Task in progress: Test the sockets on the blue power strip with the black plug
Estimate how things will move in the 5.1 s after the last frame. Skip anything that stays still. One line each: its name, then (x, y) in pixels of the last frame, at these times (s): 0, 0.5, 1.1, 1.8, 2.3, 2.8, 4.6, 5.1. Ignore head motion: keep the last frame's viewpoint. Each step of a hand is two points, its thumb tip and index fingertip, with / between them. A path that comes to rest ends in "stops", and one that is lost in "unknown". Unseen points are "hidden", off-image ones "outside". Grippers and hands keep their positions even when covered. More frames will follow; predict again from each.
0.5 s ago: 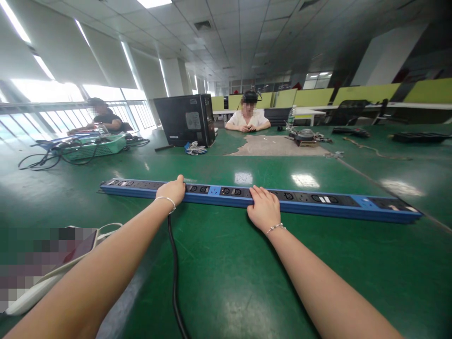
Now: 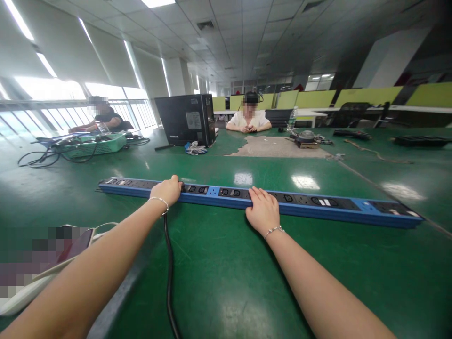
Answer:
black plug with cable: (179, 186) (141, 164) (192, 181) (212, 186) hidden hidden (247, 194) (246, 195)
left hand: (180, 181)/(175, 183) (142, 162)/(136, 163) (194, 178)/(190, 182) (213, 183)/(206, 183) (215, 188)/(210, 185) (215, 189)/(210, 187) (251, 193)/(248, 203) unknown

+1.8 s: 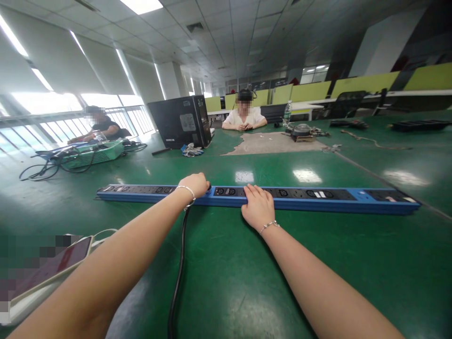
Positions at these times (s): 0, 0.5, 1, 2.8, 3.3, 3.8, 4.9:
black plug with cable: (207, 186) hidden hidden (241, 192) (241, 193) (241, 193) (245, 193)
left hand: (208, 183)/(202, 184) (210, 188)/(206, 185) (210, 189)/(205, 187) (246, 191)/(243, 201) unknown
right hand: (247, 203)/(245, 188) (247, 203)/(244, 188) (256, 204)/(255, 186) (260, 203)/(260, 187) (260, 204)/(260, 187) (253, 205)/(248, 185) (242, 194)/(244, 186)

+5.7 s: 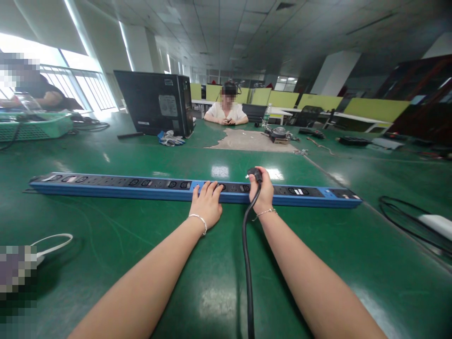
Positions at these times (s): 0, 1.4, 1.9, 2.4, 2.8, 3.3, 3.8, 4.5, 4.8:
black plug with cable: (255, 174) (284, 190) (300, 180) (326, 189) (324, 189) (321, 191) (319, 191) (341, 190) (332, 191)
right hand: (254, 176)/(256, 169) (282, 192)/(280, 183) (297, 182)/(294, 177) (328, 187)/(326, 188) (321, 188)/(321, 187) (317, 191)/(318, 188) (316, 190)/(315, 188) (342, 189)/(341, 187) (330, 190)/(329, 189)

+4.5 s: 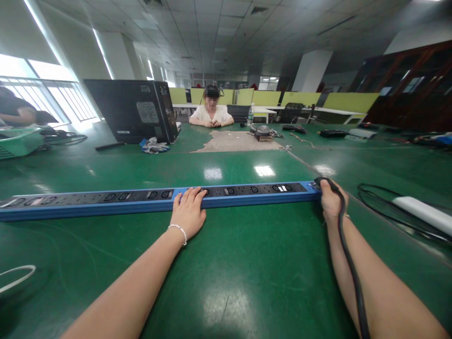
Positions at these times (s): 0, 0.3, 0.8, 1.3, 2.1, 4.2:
black plug with cable: (322, 182) (314, 184) (313, 184) (310, 184) (304, 183) (304, 185)
right hand: (322, 181)/(322, 179) (312, 183)/(311, 182) (311, 186)/(313, 182) unknown

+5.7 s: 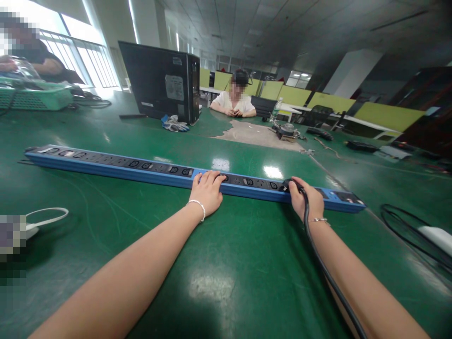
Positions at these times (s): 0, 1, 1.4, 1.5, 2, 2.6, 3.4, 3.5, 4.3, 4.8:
black plug with cable: (291, 184) (289, 187) (272, 182) (254, 181) (243, 174) (238, 175) (240, 180) stops
left hand: (219, 192)/(225, 178) (220, 192)/(225, 178) (220, 191)/(224, 177) (220, 191)/(223, 176) (220, 189)/(223, 175) (220, 188)/(222, 173) (220, 187)/(223, 173) (220, 188)/(224, 173) (228, 189)/(235, 176) (237, 180)/(242, 173)
right hand: (292, 184)/(292, 180) (287, 187)/(289, 180) (273, 182)/(273, 175) (255, 180)/(257, 170) (240, 173)/(242, 170) (235, 175)/(239, 170) (235, 181)/(239, 173) (235, 182)/(239, 173) (234, 190)/(239, 173) (237, 187)/(239, 173)

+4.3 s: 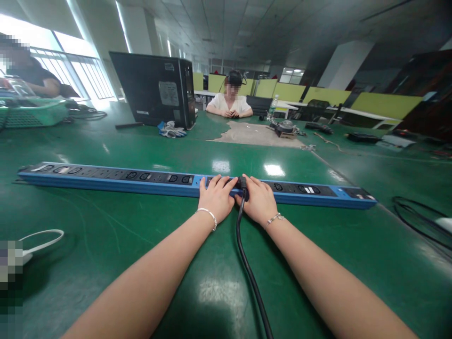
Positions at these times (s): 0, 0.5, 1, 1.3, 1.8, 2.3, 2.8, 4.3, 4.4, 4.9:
black plug with cable: (242, 184) (242, 184) (239, 172) (209, 162) (195, 175) (198, 179) (199, 179) (153, 173) stops
left hand: (231, 194)/(237, 180) (239, 184)/(245, 175) (241, 178)/(243, 169) (212, 165)/(209, 156) (198, 178)/(197, 170) (202, 182)/(201, 174) (203, 182)/(200, 174) (158, 176)/(157, 167) stops

